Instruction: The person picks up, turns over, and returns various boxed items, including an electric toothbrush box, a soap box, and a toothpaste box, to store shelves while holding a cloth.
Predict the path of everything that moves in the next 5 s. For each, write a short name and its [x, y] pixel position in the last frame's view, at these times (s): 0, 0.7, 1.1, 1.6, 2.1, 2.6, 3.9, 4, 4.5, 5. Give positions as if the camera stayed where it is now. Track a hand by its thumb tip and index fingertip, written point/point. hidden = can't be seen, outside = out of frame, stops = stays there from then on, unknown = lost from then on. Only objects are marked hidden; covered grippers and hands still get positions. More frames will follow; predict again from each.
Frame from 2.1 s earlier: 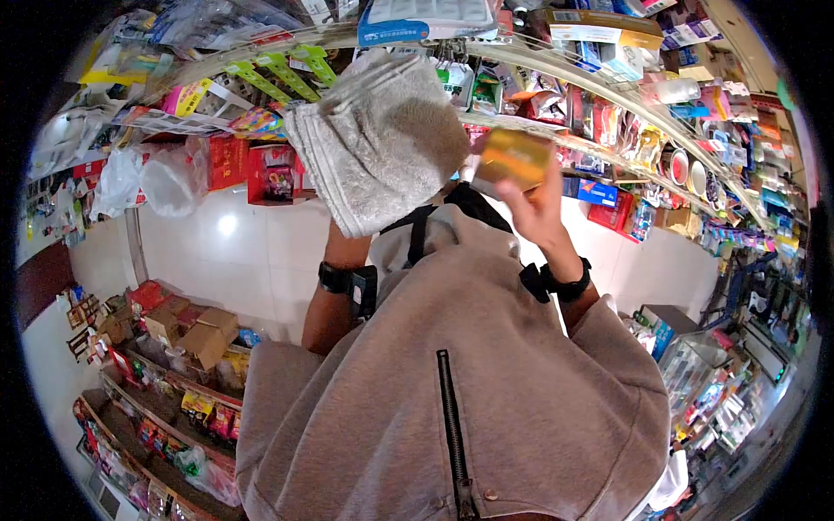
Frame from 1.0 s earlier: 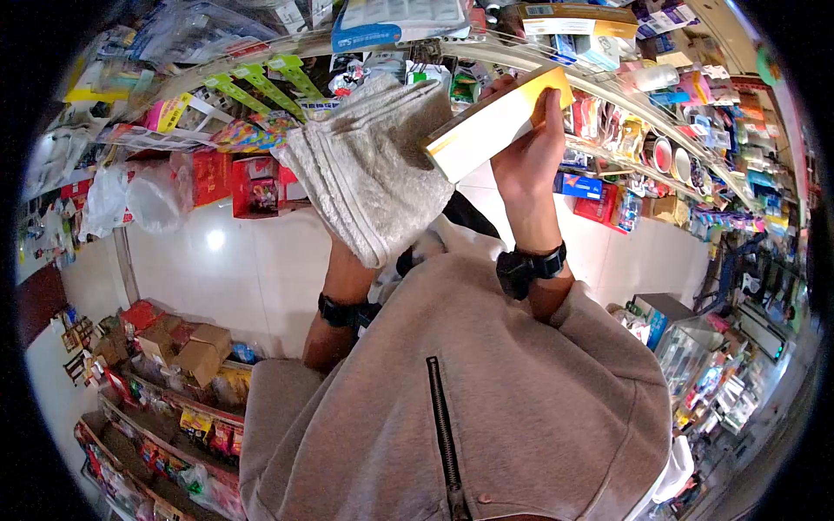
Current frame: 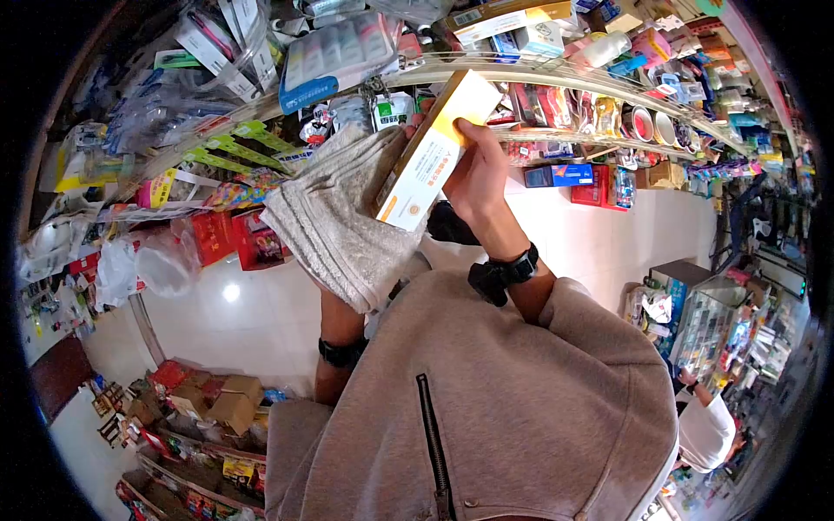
folded grey cloth: [339, 219] [311, 198] [304, 214] [311, 237] [320, 242] [333, 247] [291, 283] [292, 283] [274, 298] [272, 310]
gold and white box: [437, 150] [359, 218] [464, 74] outside stops
gold and white box: hidden outside outside outside outside [360, 163] [319, 220] [310, 220] [314, 255] [266, 261]
left hand: [352, 254]/[348, 217] [280, 218]/[306, 175] [263, 212]/[289, 179] [282, 243]/[306, 218] [302, 274]/[324, 253] [307, 235]/[339, 218] [304, 283]/[292, 260] [303, 281]/[296, 260] [227, 293]/[255, 252] [236, 288]/[257, 259]
right hand: [467, 121]/[435, 104] [365, 243]/[349, 198] [506, 61]/[520, 14] outside outside [383, 156]/[338, 148] [317, 271]/[325, 237] [316, 277]/[326, 235] [326, 289]/[342, 252] [302, 291]/[274, 268]

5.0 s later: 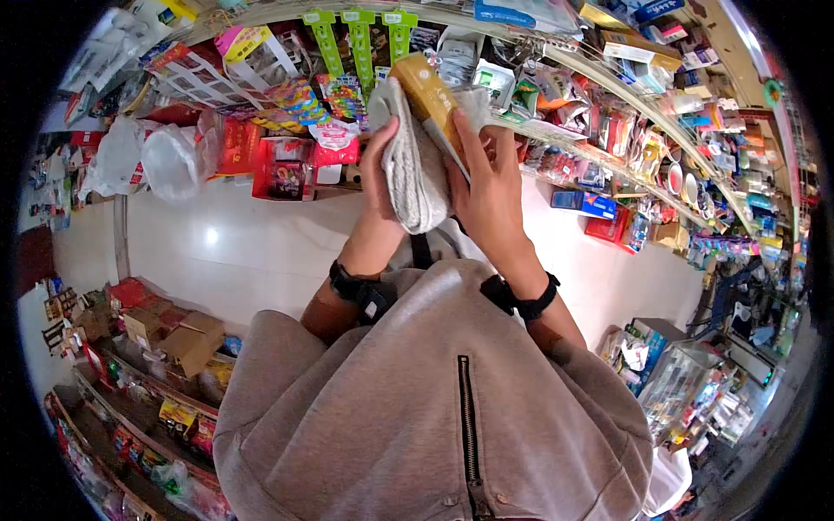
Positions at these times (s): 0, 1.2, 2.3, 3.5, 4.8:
folded grey cloth: [412, 167] [402, 177] [418, 180] [412, 136] [406, 165]
gold and white box: [435, 111] [435, 125] [440, 138] [454, 188] [464, 220]
left hand: [388, 117]/[423, 105] [374, 127]/[422, 109] [391, 128]/[437, 113] [415, 131]/[424, 126] [372, 146]/[377, 123]
right hand: [457, 161]/[461, 114] [455, 180]/[467, 140] [515, 142]/[504, 113] [487, 209]/[474, 169] [491, 242]/[480, 201]

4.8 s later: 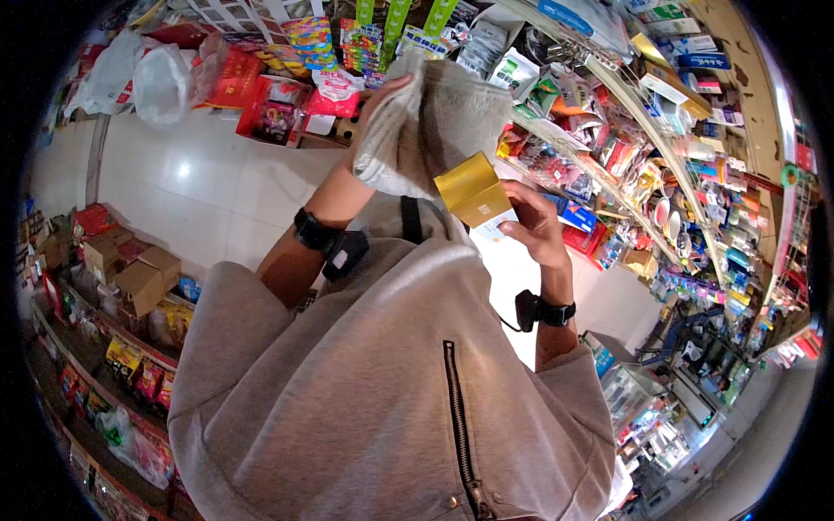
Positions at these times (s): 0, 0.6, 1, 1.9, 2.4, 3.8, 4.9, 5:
folded grey cloth: [430, 128] [421, 118] [428, 142] [423, 128] [422, 119] [454, 101] [405, 147] [391, 155]
gold and white box: [478, 199] [454, 128] [449, 111] [461, 99] [458, 91] [660, 42] [654, 25] [654, 25]
left hand: [400, 98]/[411, 77] [396, 67]/[432, 69] [397, 94]/[440, 85] [401, 73]/[459, 73] [393, 63]/[449, 58] [418, 45]/[467, 49] [342, 126]/[376, 106] [325, 136]/[361, 114]
right hand: [500, 229]/[498, 185] [482, 179]/[487, 133] [476, 167]/[486, 117] [490, 136]/[497, 101] [471, 145]/[500, 111] [669, 81]/[693, 65] outside outside

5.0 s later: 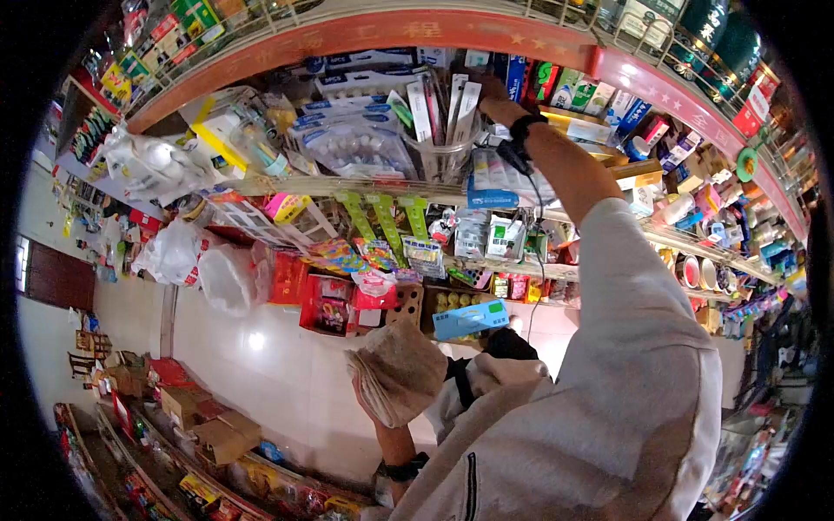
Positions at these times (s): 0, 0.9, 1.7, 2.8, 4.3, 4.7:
folded grey cloth: [396, 370] [415, 316] [402, 315] [400, 342] [396, 354] [388, 340]
white and teal toothpaste box: [477, 61] [480, 298] [444, 357] [418, 338] [438, 329] [430, 334]
left hand: [348, 367]/[371, 344] [387, 324]/[403, 295] [369, 299]/[400, 279] [365, 316]/[405, 299] [363, 347]/[396, 321] [354, 330]/[378, 304]
right hand: [464, 97]/[462, 84] [493, 300]/[505, 277] [467, 351]/[460, 338] [430, 350]/[439, 330] [437, 341]/[440, 321] [438, 342]/[430, 329]

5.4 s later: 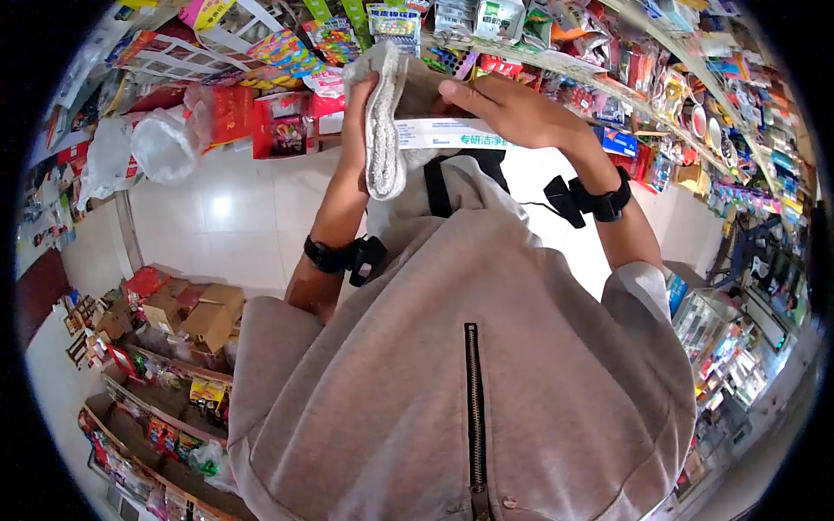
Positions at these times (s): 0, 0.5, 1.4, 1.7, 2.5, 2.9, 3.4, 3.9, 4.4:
folded grey cloth: [388, 117] [383, 125] [374, 122] [385, 153] [411, 128] [403, 122] [417, 157] [432, 169] [414, 154]
white and teal toothpaste box: [456, 134] [456, 146] [442, 161] [438, 133] [457, 144] [494, 138] [500, 132] [474, 103] [459, 87]
left hand: [367, 74]/[402, 70] [378, 95]/[389, 78] [366, 89]/[397, 75] [346, 93]/[389, 73] [387, 96]/[418, 85] [367, 91]/[392, 81] [402, 127]/[416, 133] [415, 128]/[443, 130] [388, 116]/[411, 114]
right hand: [448, 89]/[454, 108] [446, 108]/[452, 127] [458, 171]/[436, 133] [457, 156]/[454, 100] [460, 162]/[471, 129] [528, 127]/[514, 92] [545, 93]/[495, 75] [521, 84]/[494, 79] [516, 79]/[500, 78]

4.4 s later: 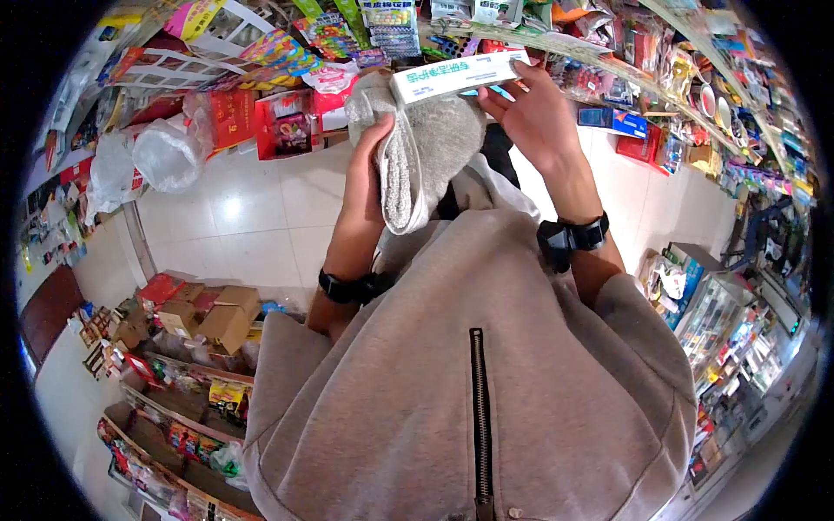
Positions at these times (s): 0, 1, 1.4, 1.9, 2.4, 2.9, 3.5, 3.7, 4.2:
folded grey cloth: [417, 150] [389, 153] [385, 144] [399, 135] [421, 151] [399, 148] [364, 156] [370, 153] [382, 151]
white and teal toothpaste box: [460, 76] [452, 108] [458, 104] [504, 134] [449, 115] [432, 104] [441, 115] [447, 117] [468, 119]
left hand: [386, 112]/[411, 108] [360, 109]/[390, 103] [384, 108]/[380, 95] [374, 106]/[399, 112] [431, 112]/[422, 91] [363, 109]/[383, 96] [330, 120]/[357, 100] [339, 120]/[365, 102] [370, 127]/[369, 103]
right hand: [521, 64]/[504, 64] [521, 75]/[487, 86] [516, 78]/[488, 91] [530, 71]/[508, 48] [454, 103]/[454, 84] [494, 143]/[496, 100] [509, 145]/[509, 95] [515, 147]/[513, 96] [534, 145]/[531, 94]

